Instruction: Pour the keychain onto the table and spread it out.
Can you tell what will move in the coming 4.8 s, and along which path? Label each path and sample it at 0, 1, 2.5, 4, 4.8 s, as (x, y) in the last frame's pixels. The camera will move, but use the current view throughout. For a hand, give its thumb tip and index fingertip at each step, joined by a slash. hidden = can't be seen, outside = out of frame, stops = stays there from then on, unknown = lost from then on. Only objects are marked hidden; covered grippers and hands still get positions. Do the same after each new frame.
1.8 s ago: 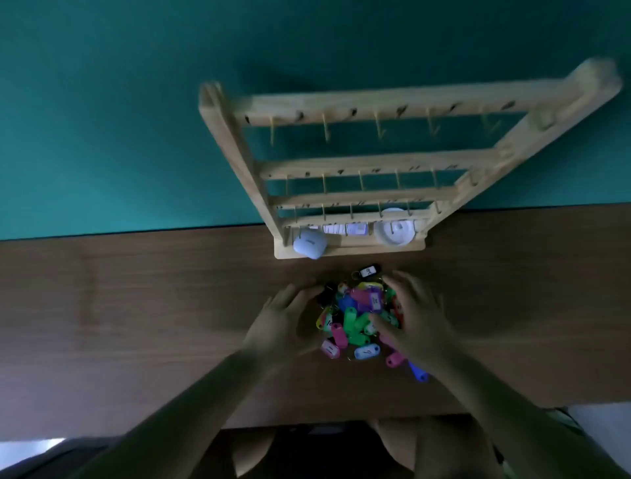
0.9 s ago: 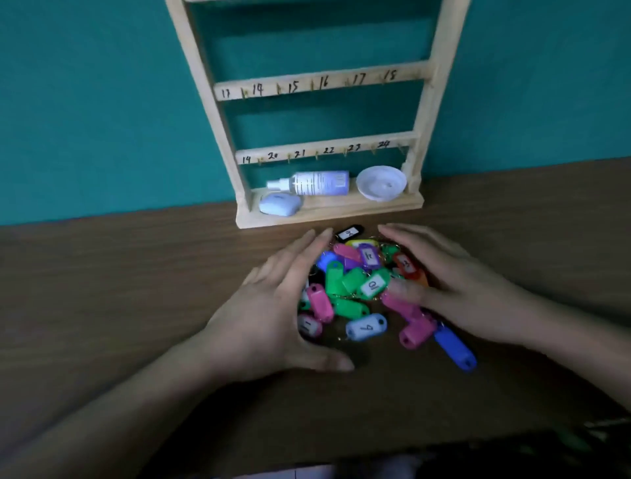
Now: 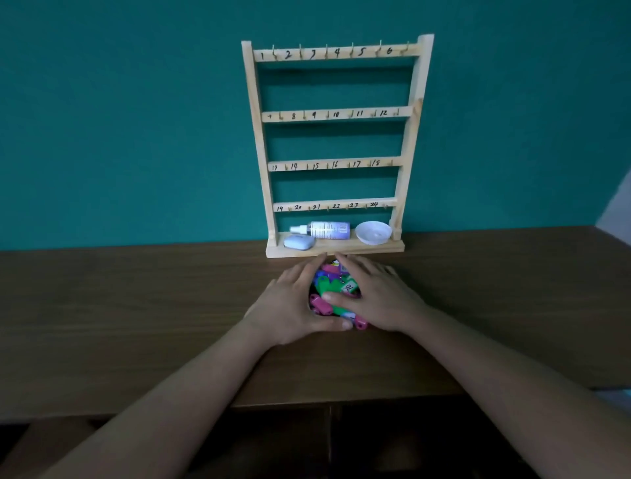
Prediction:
pile of colorful key tags: (334, 289) (239, 290) (169, 260) (145, 269) (145, 269)
blue key tag 7: hidden hidden hidden (164, 284) (152, 279)
left hand: (350, 323)/(326, 253) (280, 329)/(265, 258) (205, 286)/(210, 272) (144, 276)/(142, 262) (157, 278)/(168, 264)
right hand: (325, 294)/(336, 249) (269, 276)/(274, 255) (246, 284)/(236, 275) (234, 281)/(230, 267) (233, 283)/(229, 271)

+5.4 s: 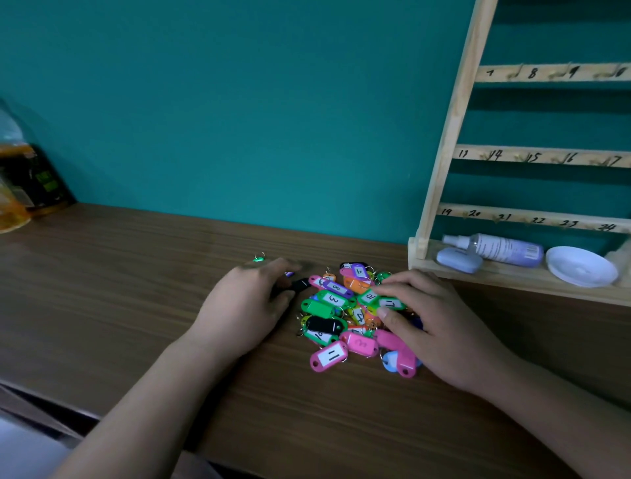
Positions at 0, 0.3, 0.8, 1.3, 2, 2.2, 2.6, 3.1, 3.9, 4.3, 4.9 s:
black key tag 1: (324, 325) (324, 325) (327, 324) (325, 329) (312, 358) (295, 362) (274, 376) (270, 367) (324, 307) (324, 316) (362, 299)
black key tag: (299, 284) (301, 286) (293, 287) (284, 289) (284, 290) (284, 290) (284, 291) (284, 291) hidden hidden hidden
green key tag 9: (319, 308) (319, 308) (314, 309) (312, 311) (294, 324) (292, 325) (265, 333) hidden hidden hidden (269, 336)
left hand: (290, 291)/(299, 263) (301, 290)/(303, 263) (283, 285)/(289, 260) (285, 295)/(298, 281) (310, 345)/(311, 324) (310, 347)/(319, 323) (290, 345)/(295, 320) (273, 386)/(283, 351) (308, 309)/(314, 302) (302, 313)/(316, 301) (287, 282)/(291, 278)
right hand: (383, 310)/(369, 285) (337, 327)/(331, 304) (322, 326)/(321, 309) (340, 317)/(330, 297) (339, 322)/(333, 300) (336, 326)/(329, 298) (325, 344)/(322, 297) (330, 332)/(322, 305) (341, 319)/(332, 285) (347, 315)/(335, 291) (360, 292)/(357, 280)

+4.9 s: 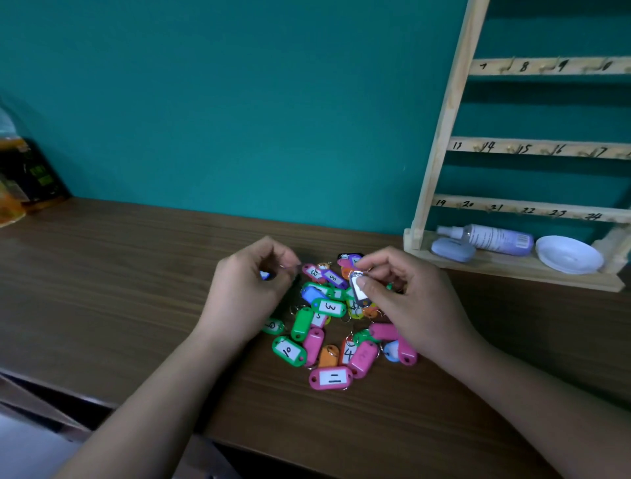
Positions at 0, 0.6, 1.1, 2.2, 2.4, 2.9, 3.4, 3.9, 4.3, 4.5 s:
black key tag 1: (361, 287) (394, 267) (432, 283) (417, 281) (432, 275) (431, 283) hidden hidden hidden hidden
black key tag: hidden (286, 278) (338, 267) hidden hidden hidden hidden hidden hidden hidden
orange key tag: hidden (354, 275) (354, 275) hidden hidden hidden (331, 268) (330, 268) (326, 264) (323, 265)
left hand: (288, 273)/(292, 268) (286, 279)/(282, 269) (326, 265)/(329, 263) (403, 263)/(401, 227) (391, 260)/(403, 243) (376, 293)/(377, 275) (334, 275)/(334, 262) (321, 258)/(324, 245) (342, 269)/(343, 250) (331, 274)/(338, 248)
right hand: (359, 281)/(356, 269) (397, 262)/(396, 252) (433, 273)/(434, 268) (415, 274)/(413, 264) (433, 260)/(436, 252) (431, 267)/(436, 260) (393, 298)/(384, 289) (387, 295)/(374, 286) (389, 293)/(378, 283) (390, 294)/(381, 283)

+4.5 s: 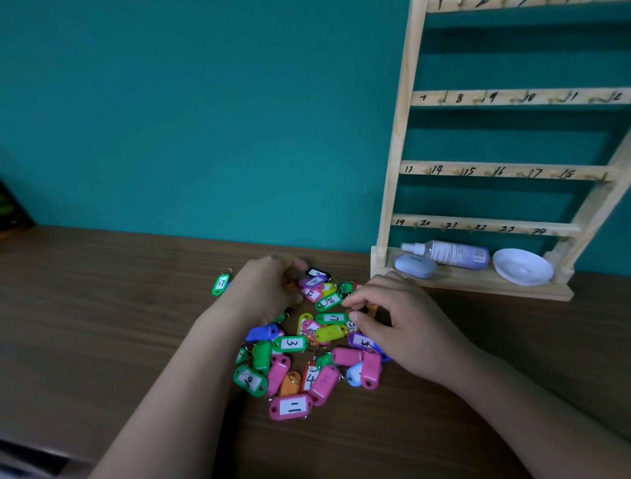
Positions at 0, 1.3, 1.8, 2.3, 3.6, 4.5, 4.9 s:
purple key tag: (314, 281) (314, 281) (310, 282) (305, 278) (283, 272) stops
green key tag: (346, 287) (346, 287) (346, 287) (346, 287) hidden (347, 270) (349, 277)
left hand: (298, 296)/(304, 270) (297, 272)/(304, 263) (294, 275)/(307, 272) (301, 279)/(315, 275) (295, 279)/(296, 269) (271, 281)/(294, 272) (278, 289)/(294, 281)
right hand: (352, 316)/(343, 305) (352, 314)/(343, 303) (353, 313)/(344, 303) (359, 304)/(347, 297) (343, 278)/(339, 268) (359, 264)/(358, 266) (363, 275)/(352, 271)

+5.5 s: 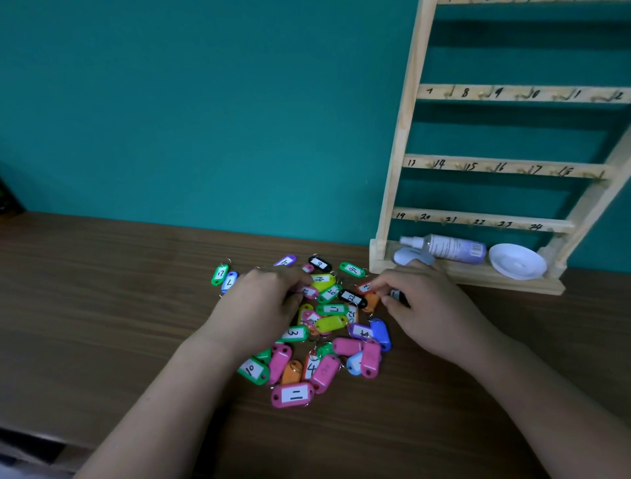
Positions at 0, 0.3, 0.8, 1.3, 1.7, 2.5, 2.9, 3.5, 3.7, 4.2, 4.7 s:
blue key tag 20: (381, 334) (381, 334) (381, 334) (381, 334) (381, 334) (381, 334) (381, 334) (384, 335) (383, 318) (382, 319) (382, 327)
yellow key tag: (331, 323) (331, 323) (331, 323) (331, 323) (338, 321) (343, 323) (332, 324) (313, 321) (316, 321) (320, 321) (314, 316)
left hand: (297, 289)/(310, 278) (328, 299)/(354, 283) (319, 299)/(344, 288) (311, 306)/(332, 296) (331, 319)/(348, 306) (339, 312)/(355, 302) (347, 336)/(358, 323) (329, 331)/(331, 328) (326, 324)/(333, 316) (328, 321)/(353, 290) (302, 314)/(323, 291)
right hand: (383, 293)/(366, 288) (380, 291)/(371, 284) (369, 296)/(363, 286) (357, 306)/(369, 305) (372, 280)/(373, 285) (369, 277)/(370, 279) (382, 305)/(377, 306) (376, 311)/(376, 315) (379, 296)/(378, 300) (384, 297)/(381, 298) (385, 315)/(381, 312)

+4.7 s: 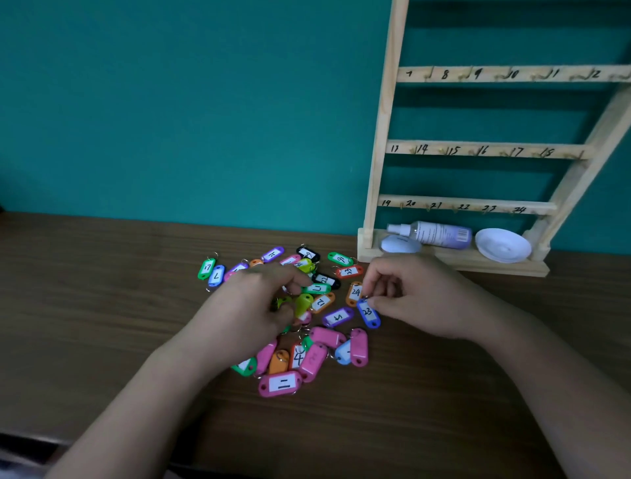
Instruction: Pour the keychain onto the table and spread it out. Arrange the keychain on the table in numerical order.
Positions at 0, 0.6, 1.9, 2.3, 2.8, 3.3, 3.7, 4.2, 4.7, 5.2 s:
yellow key tag: (301, 305) (296, 297) (324, 284) (302, 294) (299, 295) (297, 297) stops
pink key tag: (304, 317) (302, 300) (227, 287) (195, 309) hidden hidden hidden hidden hidden hidden
left hand: (288, 304)/(309, 281) (297, 300)/(305, 294) (215, 294)/(222, 291) (167, 304)/(200, 302) (230, 308)/(246, 302) (222, 306)/(236, 299) (225, 303)/(238, 295) (243, 314)/(242, 309) (251, 302)/(243, 290) (241, 300)/(240, 297)
right hand: (371, 302)/(367, 299) (349, 319)/(339, 311) (338, 285)/(335, 282) (311, 290)/(311, 287) (289, 318)/(283, 307) (292, 320)/(297, 311) (302, 309)/(303, 306) (317, 287)/(310, 286) stops

